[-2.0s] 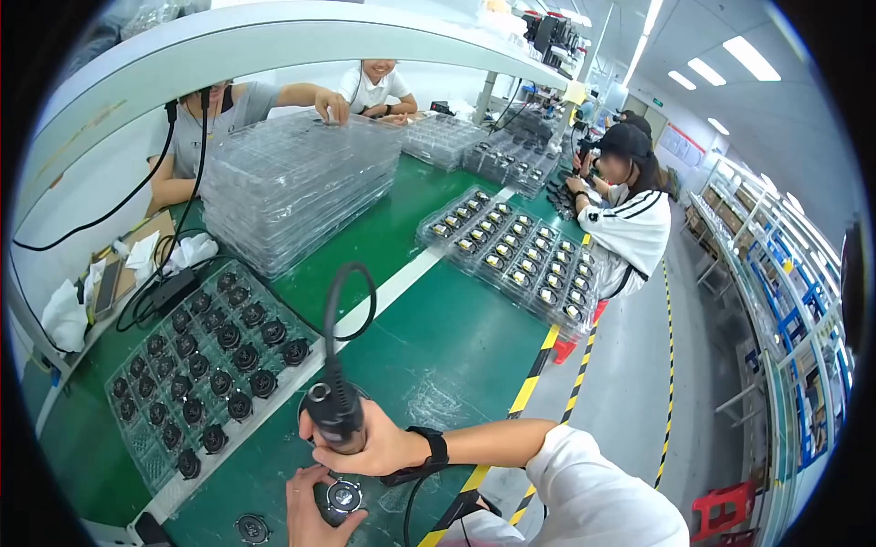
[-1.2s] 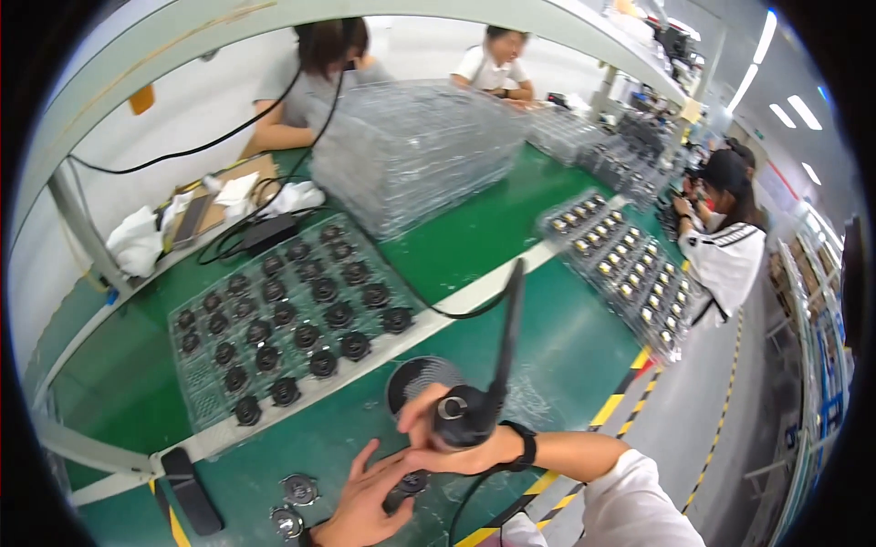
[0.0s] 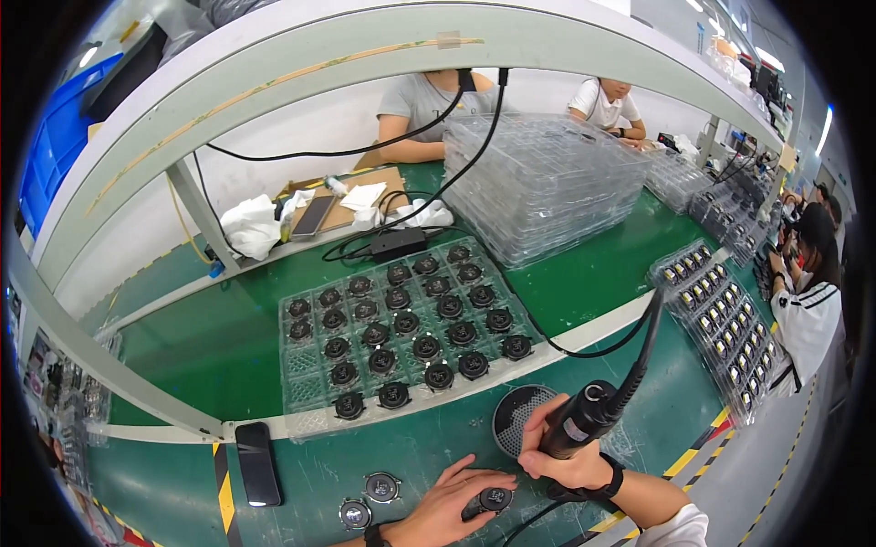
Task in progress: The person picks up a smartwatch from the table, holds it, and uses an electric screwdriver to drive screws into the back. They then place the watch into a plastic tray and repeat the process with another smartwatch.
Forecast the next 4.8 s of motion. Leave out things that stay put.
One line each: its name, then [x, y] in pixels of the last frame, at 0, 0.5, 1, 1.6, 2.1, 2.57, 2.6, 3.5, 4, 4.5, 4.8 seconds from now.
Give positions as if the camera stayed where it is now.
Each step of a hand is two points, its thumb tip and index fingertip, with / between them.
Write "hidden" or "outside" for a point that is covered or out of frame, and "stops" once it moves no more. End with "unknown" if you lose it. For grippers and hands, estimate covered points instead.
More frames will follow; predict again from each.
black electric screwdriver: [579, 421] [567, 425] [579, 434] [628, 384] [612, 383] [605, 387] [604, 387] [558, 479] [545, 490] [569, 483] [587, 471]
left hand: [498, 514]/[516, 480] [488, 517]/[509, 486] [494, 520]/[509, 480] [488, 515]/[513, 464] [487, 512]/[513, 463] [483, 515]/[515, 469] [484, 515]/[514, 469] [500, 513]/[504, 467] [497, 514]/[503, 470] [499, 512]/[506, 467] [490, 507]/[493, 463]
right hand: [519, 459]/[531, 422] [509, 465]/[520, 426] [516, 476]/[524, 436] [604, 375]/[616, 345] [587, 375]/[598, 337] [586, 375]/[593, 344] [585, 374]/[592, 345] [560, 479]/[570, 451] [547, 501]/[554, 471] [565, 495]/[597, 455] [572, 477]/[597, 445]

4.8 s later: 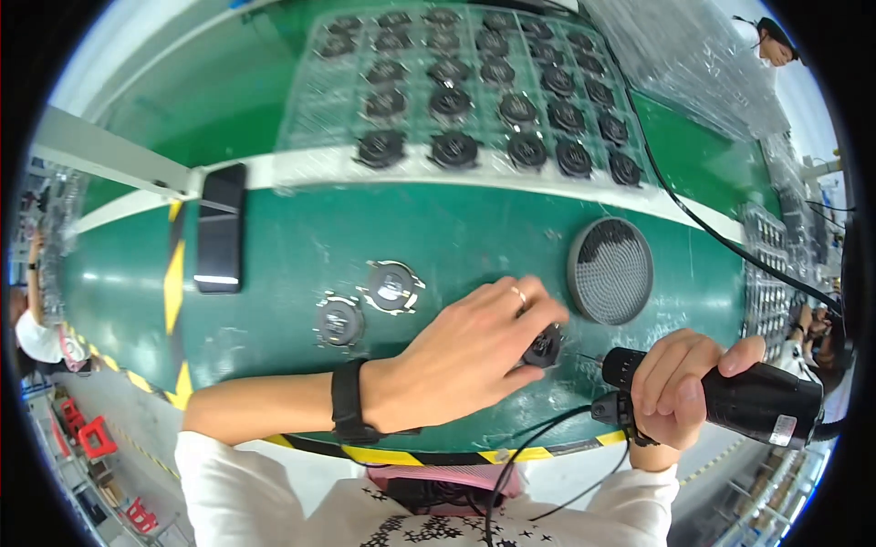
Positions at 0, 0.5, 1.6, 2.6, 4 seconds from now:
black electric screwdriver: [712, 391] [723, 404] [658, 400] [660, 407] [665, 409]
black smartwatch body: [542, 345] [540, 375] [541, 379] hidden hidden
left hand: [528, 365]/[566, 306] [521, 398]/[582, 344] [533, 374]/[556, 348] [529, 386]/[557, 356] [547, 364]/[559, 346]
right hand: [692, 388]/[735, 363] [698, 394]/[745, 368] [676, 426]/[721, 399] [680, 444]/[718, 417] [684, 458]/[718, 423]

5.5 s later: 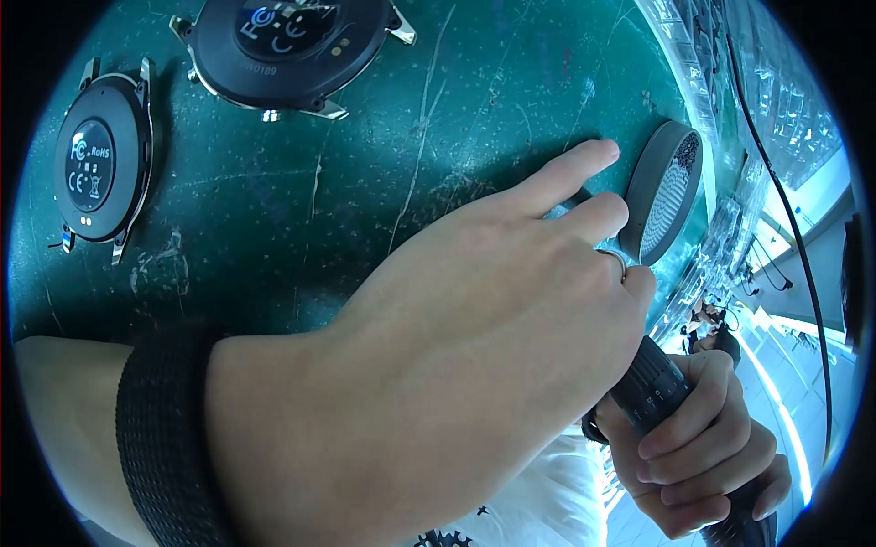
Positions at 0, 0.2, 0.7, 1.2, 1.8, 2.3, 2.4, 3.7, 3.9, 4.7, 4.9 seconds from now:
black electric screwdriver: [691, 440] [687, 442] [717, 434] [732, 247] [706, 192] stops
black smartwatch body: hidden hidden hidden [637, 295] [579, 274] [573, 275] [572, 273] [558, 275] [563, 280] [554, 301] [566, 303]
left hand: [559, 351]/[595, 328] [553, 354]/[593, 327] [575, 333]/[621, 301] [628, 322]/[626, 277] [574, 302]/[577, 257] [574, 301]/[565, 272] [573, 300]/[563, 272] [561, 294]/[556, 281] [572, 298]/[555, 289] [562, 311]/[555, 305] [566, 321]/[576, 309]
right hand: [661, 519]/[681, 508] [660, 533]/[678, 520] [740, 498]/[776, 468] [753, 233]/[745, 208] [702, 183]/[700, 172] stops

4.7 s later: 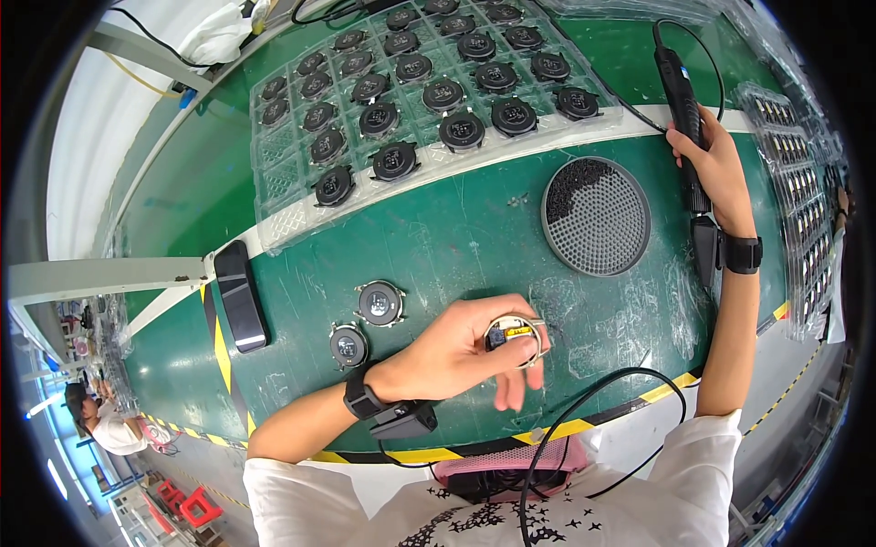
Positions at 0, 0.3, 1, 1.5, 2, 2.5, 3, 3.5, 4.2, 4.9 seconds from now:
black electric screwdriver: [686, 126] [686, 126] [682, 118] [678, 123] [684, 118] [699, 117] [742, 135] [777, 193] [724, 178] [699, 328]
black smartwatch body: [513, 338] [523, 335] [526, 322] [296, 163] [248, 133] [278, 138] [278, 138] [278, 138] [278, 138] hidden
larger silver-rimmed smartwatch body: [379, 302] [379, 302] [379, 302] [379, 302] [379, 302] [379, 302] [462, 316] [536, 328] [548, 326] [558, 323]
smaller silver-rimmed smartwatch body: [348, 345] [348, 345] [348, 345] [348, 345] [348, 345] [418, 344] [501, 340] [584, 332] [577, 323] [578, 319]
left hand: [532, 340]/[539, 339] [538, 344]/[559, 334] [536, 321]/[556, 322] [308, 149]/[328, 151] [256, 137]/[250, 122] [372, 316]/[363, 237] unknown
right hand: [670, 131]/[673, 113] [669, 133]/[673, 113] [672, 134]/[676, 105] [669, 137]/[676, 106] [673, 134]/[679, 104] [685, 129]/[683, 110] [737, 122]/[725, 84] [749, 157]/[763, 102] [714, 147]/[726, 97] [729, 340]/[772, 290]

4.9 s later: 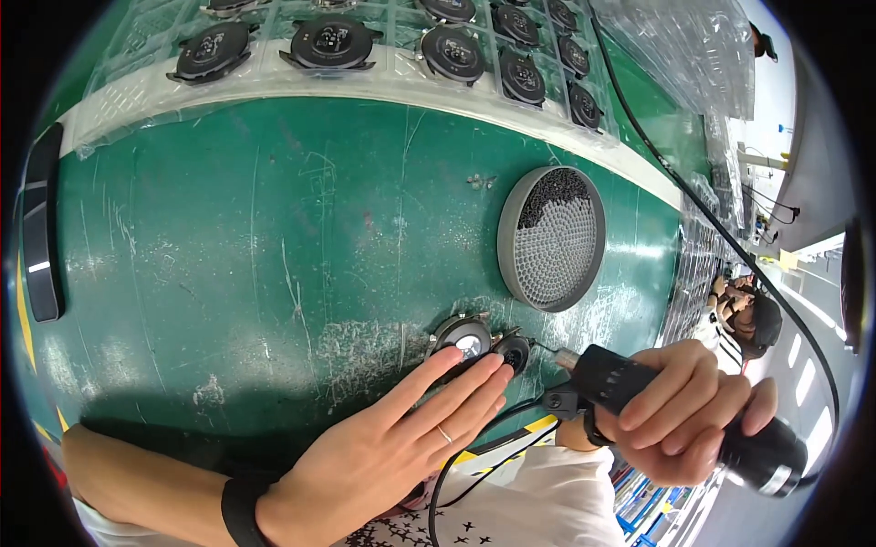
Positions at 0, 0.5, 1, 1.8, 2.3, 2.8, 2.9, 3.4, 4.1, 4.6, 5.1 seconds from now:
black electric screwdriver: [684, 416] [669, 408] [663, 404] [686, 406] [723, 320] [717, 314] [714, 312] [665, 431] [649, 428] [642, 421] [708, 324]
larger silver-rimmed smartwatch body: [463, 343] [465, 345] [467, 347] [466, 339] [469, 330] [454, 328] [447, 325] [433, 310] [438, 314] [435, 318] [446, 324]
smaller silver-rimmed smartwatch body: [511, 356] [510, 353] [509, 350] [513, 353] [515, 354] [498, 356] [495, 356] [484, 354] stops
right hand: [720, 437]/[759, 406] [695, 445]/[749, 407] [682, 447]/[738, 411] [685, 424]/[740, 399] [730, 297]/[769, 271] [733, 294]/[769, 269] [734, 298]/[768, 275] [678, 469]/[723, 442] [658, 478]/[704, 452] [650, 466]/[695, 445] [741, 306]/[776, 280]

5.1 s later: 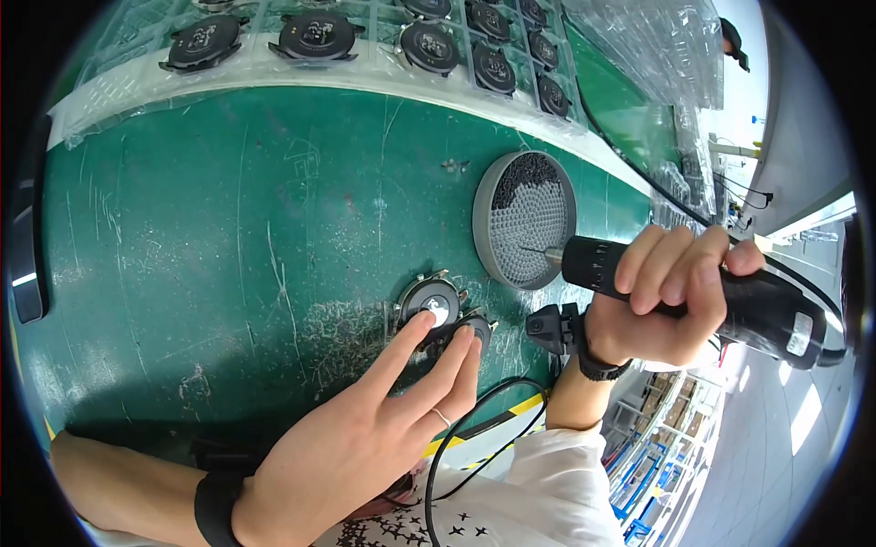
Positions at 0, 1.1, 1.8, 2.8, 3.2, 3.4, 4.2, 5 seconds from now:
black electric screwdriver: [691, 291] [649, 386] [637, 384] [627, 378] [629, 374] [628, 375] [645, 381] [652, 387]
larger silver-rimmed smartwatch body: [431, 306] [454, 320] [454, 322] [458, 322] stops
smaller silver-rimmed smartwatch body: [472, 334] [478, 349] [483, 348] [487, 346] stops
left hand: [408, 420]/[455, 361] [422, 425]/[460, 372] [424, 430]/[470, 371] [432, 428]/[471, 367] [433, 429]/[468, 368] [434, 430]/[468, 368] [453, 445]/[491, 396] [426, 427]/[465, 372]
right hand: [722, 273]/[755, 246] [692, 420]/[739, 381] [670, 419]/[721, 386] [665, 415]/[715, 382] [662, 414]/[711, 382] [662, 419]/[710, 379] [719, 490]/[740, 387] [733, 488]/[723, 406]

